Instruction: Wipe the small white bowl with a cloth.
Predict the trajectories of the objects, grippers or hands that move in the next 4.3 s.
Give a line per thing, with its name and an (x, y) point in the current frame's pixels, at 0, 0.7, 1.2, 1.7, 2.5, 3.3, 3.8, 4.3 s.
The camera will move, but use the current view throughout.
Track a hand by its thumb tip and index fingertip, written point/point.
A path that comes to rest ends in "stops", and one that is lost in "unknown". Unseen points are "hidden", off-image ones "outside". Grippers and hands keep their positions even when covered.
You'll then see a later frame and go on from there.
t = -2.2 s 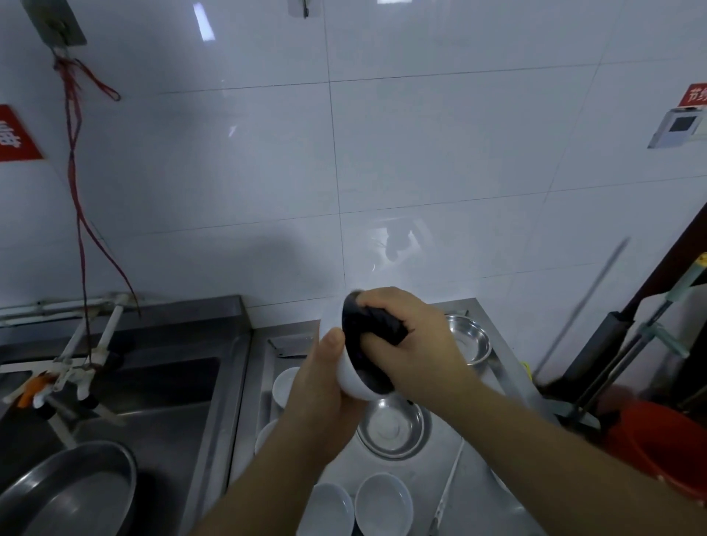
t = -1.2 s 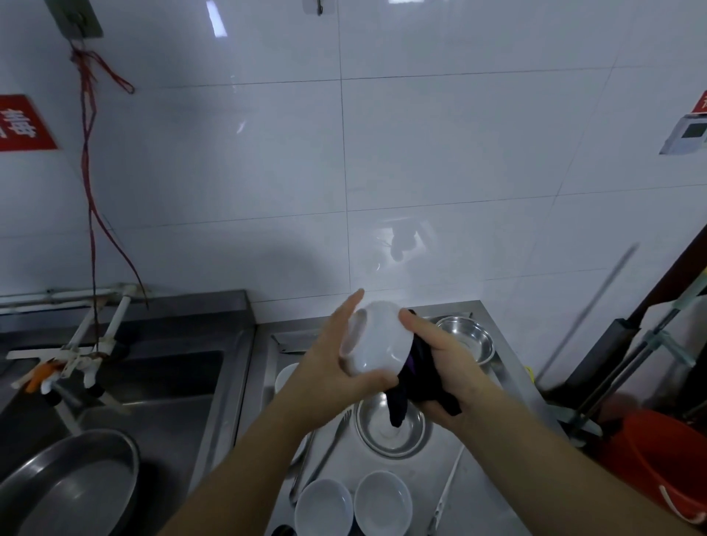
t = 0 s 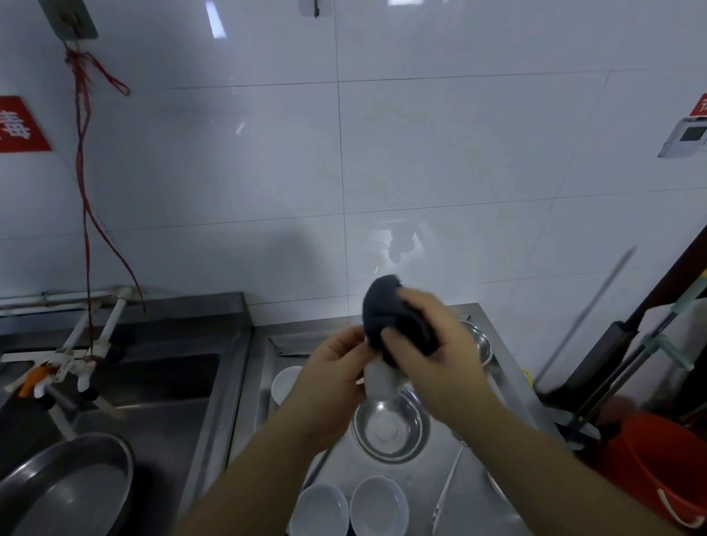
dark cloth with purple patch: (392, 315) (430, 322) (429, 315) (441, 316) (426, 346) (436, 352) (470, 381) (525, 371)
small white bowl: (381, 365) (390, 334) (393, 335) (405, 331) (390, 324) (385, 342) (424, 353) (476, 362)
left hand: (374, 344)/(388, 331) (376, 334)/(389, 319) (373, 326)/(391, 311) (394, 333)/(404, 307) (396, 345)/(404, 325) (406, 381)/(415, 372) (384, 338)/(381, 321) (441, 359)/(442, 351)
right hand: (388, 330)/(389, 293) (432, 289)/(395, 295) (426, 285)/(402, 294) (427, 289)/(411, 290) (429, 317)/(415, 303) (413, 320)/(430, 315) (457, 339)/(460, 336) (508, 360)/(516, 347)

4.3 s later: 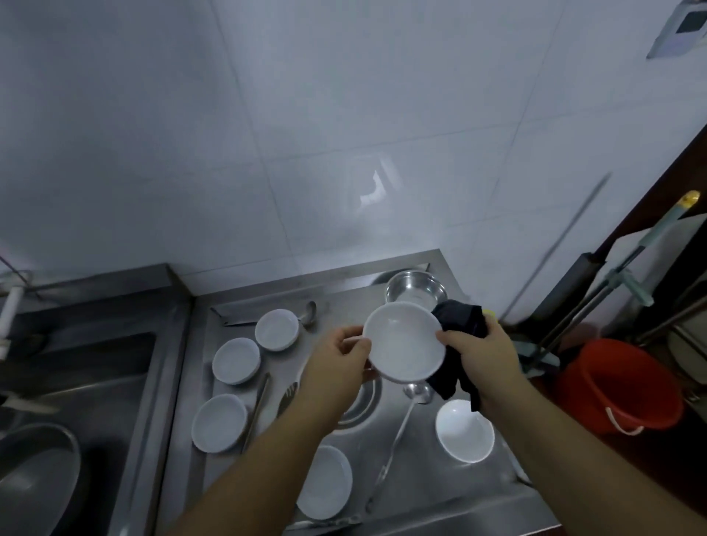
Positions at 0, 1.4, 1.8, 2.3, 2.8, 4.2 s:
dark cloth with purple patch: (458, 348) (474, 344) (487, 351) (489, 386) (475, 371) (185, 352)
small white bowl: (403, 341) (441, 349) stops
small white bowl: (465, 431) (465, 431) (465, 431) (459, 437) (432, 402) (175, 388)
left hand: (364, 341)/(367, 331) (417, 347)/(420, 343) (416, 373)/(411, 365) (445, 431)/(438, 424) (424, 412)/(419, 410) (106, 386)/(216, 334)
right hand: (440, 337)/(451, 320) (465, 352)/(471, 343) (477, 360)/(486, 348) (483, 400)/(485, 378) (460, 378)/(470, 355) (194, 368)/(148, 334)

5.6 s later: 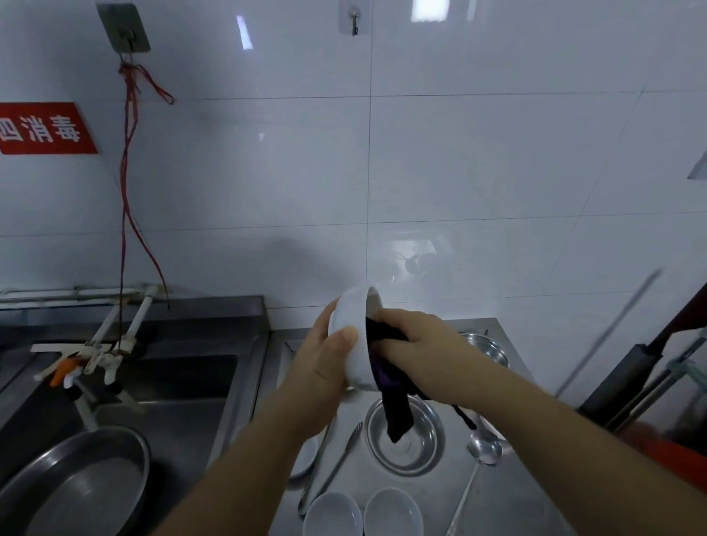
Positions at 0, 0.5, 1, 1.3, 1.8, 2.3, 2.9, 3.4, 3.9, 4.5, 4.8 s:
dark cloth with purple patch: (390, 374) (403, 343) (435, 387) (447, 383) (424, 382) (376, 340) (439, 337) (434, 310) (454, 339) (449, 346) (426, 357)
small white bowl: (357, 337) (380, 346) (395, 356) (407, 339) (363, 334) (378, 388) (403, 347) (409, 348) (426, 340) (415, 339) (395, 337)
left hand: (363, 320)/(363, 305) (393, 349)/(379, 308) (414, 382)/(392, 307) (362, 350)/(395, 367) (338, 329)/(353, 319) (373, 388)/(392, 361) (394, 376)/(402, 360) (382, 337)/(405, 323) (408, 356)/(418, 320) (414, 379)/(420, 329) (402, 361)/(420, 329)
right hand: (378, 341)/(362, 340) (390, 323)/(375, 314) (406, 324)/(384, 332) (443, 312)/(407, 313) (422, 337)/(420, 341) (372, 368)/(363, 327) (440, 299)/(404, 301) (434, 283)/(411, 289) (448, 296)/(423, 304) (446, 300)/(425, 312) (431, 315)/(414, 319)

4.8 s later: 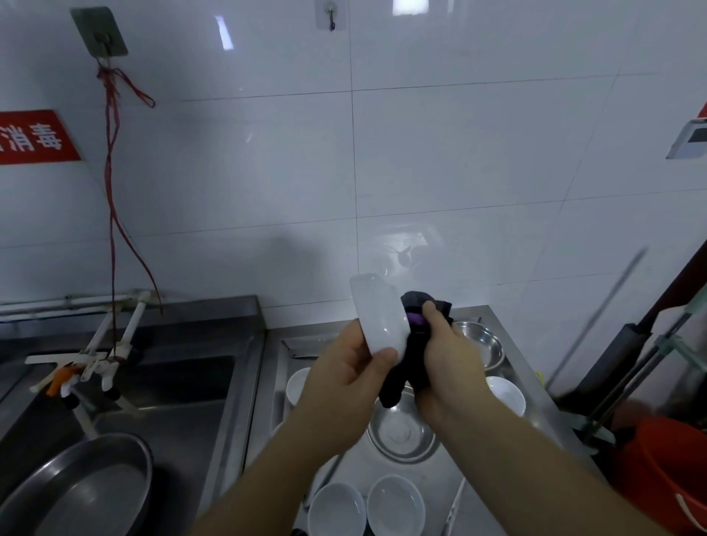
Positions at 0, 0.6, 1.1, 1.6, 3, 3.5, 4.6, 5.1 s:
dark cloth with purple patch: (415, 343) (420, 332) (436, 352) (492, 406) (557, 388) (535, 384) (514, 450) (431, 481)
small white bowl: (380, 320) (378, 316) (387, 335) (446, 373) (522, 389) (503, 388) stops
left hand: (391, 346)/(406, 314) (394, 350)/(391, 337) (406, 374)/(408, 362) (406, 372)/(414, 367) (493, 390)/(497, 389) (478, 388)/(481, 384) (455, 527)/(438, 516) (379, 534)/outside
right hand: (419, 301)/(403, 307) (426, 286)/(415, 295) (413, 325)/(424, 325) (481, 364)/(476, 370) (546, 390)/(556, 382) (525, 389)/(535, 382) (515, 471)/(514, 453) (422, 497)/(428, 481)

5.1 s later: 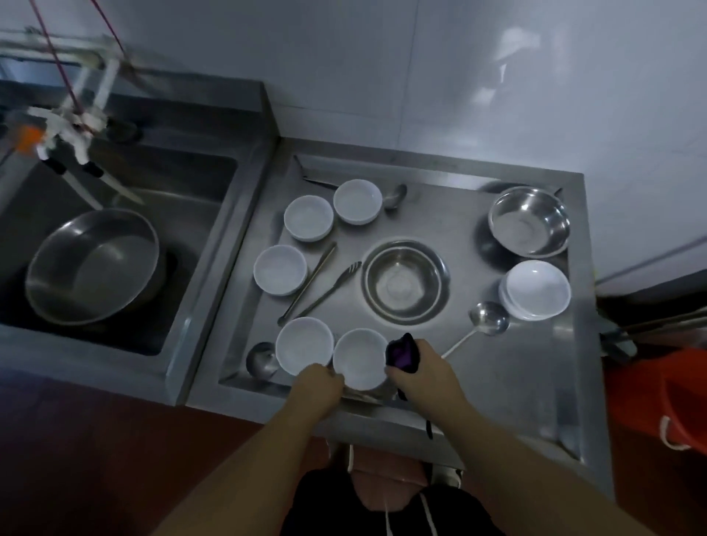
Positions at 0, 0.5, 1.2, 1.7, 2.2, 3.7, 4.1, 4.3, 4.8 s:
dark cloth with purple patch: (402, 355) (393, 361) (427, 278) (363, 141) (303, 121) (337, 224) (335, 144) (328, 151) (369, 213)
small white bowl: (361, 358) (367, 361) (389, 300) (353, 192) (330, 182) (323, 163) (327, 161) (328, 171) (347, 170)
left hand: (337, 374)/(333, 389) (350, 371)/(347, 376) (378, 309)/(378, 304) (318, 133)/(367, 163) (263, 94)/(347, 128) (259, 54)/(338, 93) (267, 52)/(349, 92) (267, 68)/(330, 87) (313, 209)/(327, 61)
right hand: (386, 366)/(400, 353) (376, 370)/(389, 356) (418, 298)/(419, 256) (378, 177)/(360, 94) (331, 163)/(271, 77) (314, 142)/(299, 163) (343, 85)/(314, 76) (336, 131)/(297, 88) (345, 61)/(287, 105)

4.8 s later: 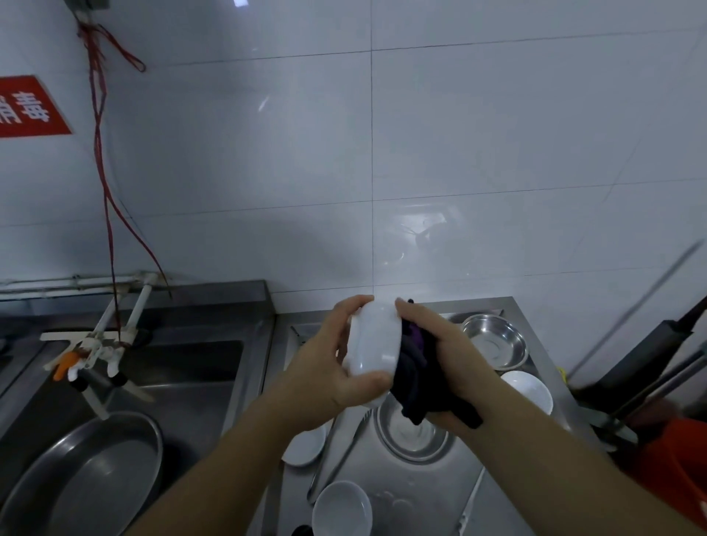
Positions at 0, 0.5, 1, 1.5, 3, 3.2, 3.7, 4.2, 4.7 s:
dark cloth with purple patch: (420, 374) (437, 373) (420, 335) (412, 298) (437, 333) (428, 348) (420, 354) (419, 298) (396, 351)
small white bowl: (373, 343) (393, 323) (361, 330) (393, 353) (402, 329) (399, 321) (398, 325) (386, 329) (349, 351)
left hand: (391, 379)/(375, 301) (353, 344)/(376, 340) (346, 316)/(354, 305) (376, 350)/(390, 334) (385, 319)/(400, 303) (397, 338)/(402, 309) (395, 339)/(401, 309) (387, 358)/(401, 337) (366, 392)/(363, 402)
right hand: (390, 304)/(359, 325) (432, 308)/(399, 305) (429, 298)/(423, 291) (407, 295)/(398, 283) (430, 294)/(408, 303) (425, 305)/(398, 310) (423, 318)/(403, 322) (415, 289)/(408, 286) (355, 344)/(385, 329)

